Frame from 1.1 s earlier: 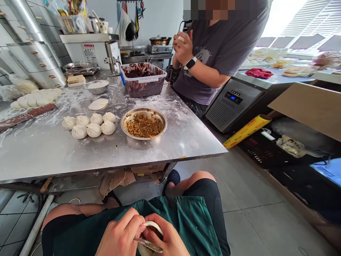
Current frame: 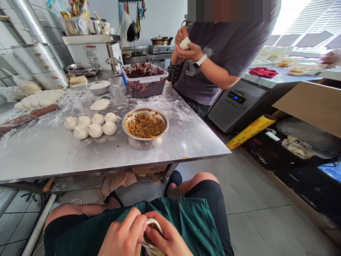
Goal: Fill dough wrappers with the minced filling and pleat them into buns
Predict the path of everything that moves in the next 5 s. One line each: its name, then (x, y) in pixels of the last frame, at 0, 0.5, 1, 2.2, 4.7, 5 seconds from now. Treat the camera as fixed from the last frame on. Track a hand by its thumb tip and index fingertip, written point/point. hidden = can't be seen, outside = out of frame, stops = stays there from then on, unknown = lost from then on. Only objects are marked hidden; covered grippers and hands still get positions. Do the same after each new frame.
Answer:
filled dough wrapper (bun): (152, 235) (151, 228) stops
flat metal filling spatula: (151, 248) (154, 242) (154, 240) (155, 239) (153, 244) (153, 244)
left hand: (141, 225)/(147, 222) (141, 225)/(150, 217) (139, 225)/(150, 213) stops
right hand: (146, 223)/(144, 226) (145, 237)/(142, 222) (146, 223)/(144, 223) (148, 221)/(141, 218) (154, 198)/(143, 217) (154, 200)/(144, 216)

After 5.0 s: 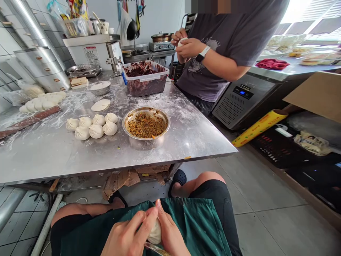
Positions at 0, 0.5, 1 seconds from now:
flat metal filling spatula: (156, 249) (146, 250) (147, 252)

